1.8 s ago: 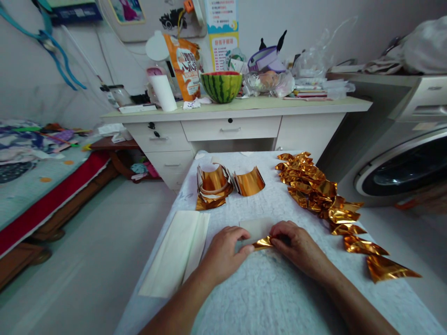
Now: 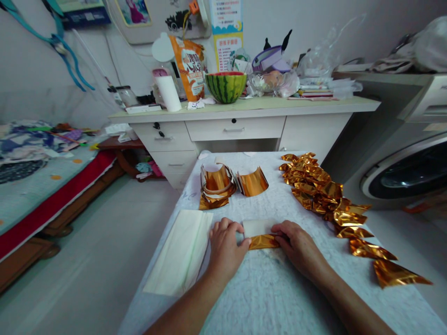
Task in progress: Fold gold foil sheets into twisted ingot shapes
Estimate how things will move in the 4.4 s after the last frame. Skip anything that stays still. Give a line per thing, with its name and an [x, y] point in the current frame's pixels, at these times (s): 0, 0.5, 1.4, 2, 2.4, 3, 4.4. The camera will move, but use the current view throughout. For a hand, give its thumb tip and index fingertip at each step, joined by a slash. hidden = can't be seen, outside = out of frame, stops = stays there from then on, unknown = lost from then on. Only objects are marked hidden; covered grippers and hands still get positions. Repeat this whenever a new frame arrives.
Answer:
left hand: [245, 240]/[243, 233] [247, 238]/[252, 241] [248, 242]/[243, 235] [248, 241]/[247, 239] [250, 235]/[250, 243] [249, 232]/[250, 235] [253, 229]/[254, 232]
right hand: [279, 236]/[271, 235] [279, 236]/[271, 236] [280, 237]/[271, 231] [279, 237]/[273, 230] [278, 232]/[278, 221] [279, 228]/[278, 230] [277, 228]/[279, 236]

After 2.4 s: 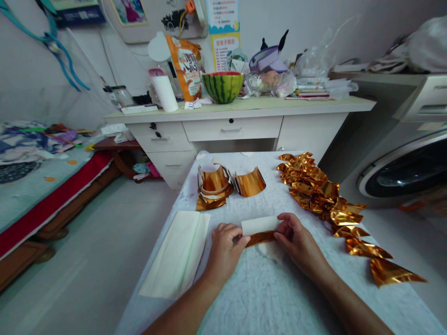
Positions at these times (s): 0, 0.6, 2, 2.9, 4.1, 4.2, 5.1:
left hand: [247, 236]/[248, 243] [246, 232]/[247, 235] [250, 230]/[251, 233] [252, 235]/[255, 229] [246, 236]/[245, 242] [245, 236]/[243, 241] [249, 240]/[255, 239]
right hand: [276, 232]/[276, 221] [276, 228]/[275, 231] [274, 228]/[276, 236] [273, 228]/[274, 236] [270, 232]/[272, 239] [270, 232]/[272, 239] [267, 232]/[265, 239]

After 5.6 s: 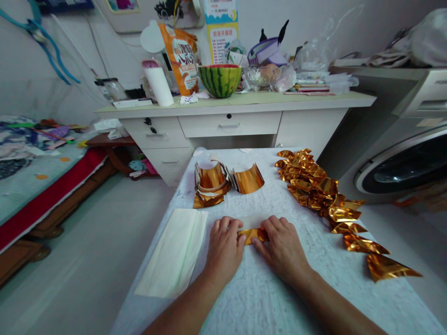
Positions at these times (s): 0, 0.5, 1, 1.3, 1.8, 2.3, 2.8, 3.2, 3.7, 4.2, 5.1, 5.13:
left hand: [241, 235]/[244, 230] [237, 235]/[242, 235] [242, 239]/[243, 235] [241, 240]/[249, 232] [251, 248]/[255, 244] [249, 258]/[255, 243] [248, 258]/[255, 244] [229, 262]/[241, 246] [242, 253]/[253, 243] [241, 255]/[251, 243] [250, 248]/[253, 241] [249, 247]/[253, 241]
right hand: [254, 237]/[261, 235] [252, 237]/[261, 234] [253, 237]/[261, 233] [255, 237]/[262, 233] [265, 235]/[267, 229] [276, 232]/[277, 218] [264, 240]/[254, 239] [262, 243]/[253, 242] [261, 236]/[255, 237] [269, 233]/[265, 215] [275, 236]/[263, 233] [274, 236]/[264, 233]

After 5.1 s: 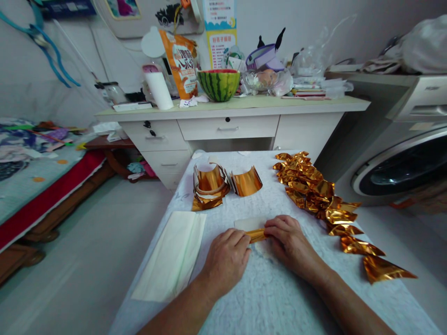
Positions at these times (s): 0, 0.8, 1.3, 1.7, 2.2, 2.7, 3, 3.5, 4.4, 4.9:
gold foil sheet with white backing: [254, 231] [255, 236] [249, 240] stops
left hand: [248, 250]/[251, 244] [239, 231]/[244, 237] [236, 234]/[240, 238] [246, 250]/[254, 252] [248, 264]/[249, 258] [249, 251]/[248, 257] [247, 251]/[246, 256] [246, 250]/[247, 255] [245, 251]/[246, 251] [244, 252]/[247, 251]
right hand: [272, 238]/[262, 236] [268, 243]/[267, 249] [261, 258]/[257, 263] [261, 261]/[253, 267] [260, 255]/[260, 260] [259, 251]/[261, 256] [259, 250]/[262, 254] [260, 250]/[262, 255] [261, 248]/[261, 249] [256, 250]/[258, 239]

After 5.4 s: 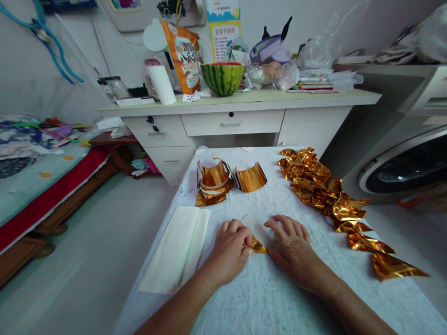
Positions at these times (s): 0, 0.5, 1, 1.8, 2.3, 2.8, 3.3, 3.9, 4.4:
gold foil sheet with white backing: [257, 235] [255, 233] [252, 235] [264, 226] [266, 233] [266, 236] [266, 238] [262, 237] [261, 237]
left hand: [245, 249]/[250, 247] [247, 247]/[248, 219] [239, 231]/[242, 214] [240, 234]/[238, 212] [256, 248]/[260, 252] [267, 263]/[269, 260] [266, 263]/[267, 261] [259, 256]/[260, 257] [255, 254]/[257, 256]
right hand: [277, 247]/[266, 227] [263, 248]/[268, 234] [266, 245]/[266, 225] [273, 226]/[277, 218] [273, 229]/[271, 215] [274, 230]/[272, 222] [274, 237]/[272, 244] [269, 252]/[268, 257] [266, 249]/[267, 255]

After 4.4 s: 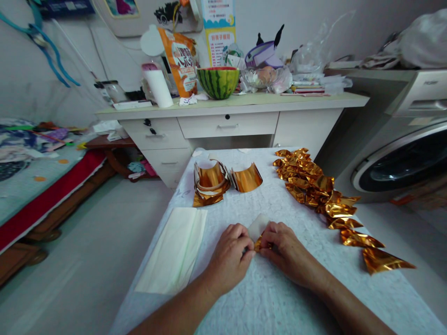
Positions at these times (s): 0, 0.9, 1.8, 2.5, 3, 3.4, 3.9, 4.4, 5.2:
left hand: [251, 252]/[253, 254] [248, 248]/[251, 251] [248, 248]/[251, 252] [248, 250]/[250, 252] [249, 248]/[251, 248] [247, 248]/[251, 245] [244, 250]/[251, 244] [244, 250]/[250, 238] [256, 253]/[251, 227]
right hand: [261, 247]/[262, 253] [262, 243]/[263, 250] [262, 242]/[263, 250] [262, 241]/[263, 250] [261, 241]/[262, 245] [260, 244]/[260, 243] [266, 240]/[250, 227] [279, 241]/[269, 219] [272, 231]/[265, 212]

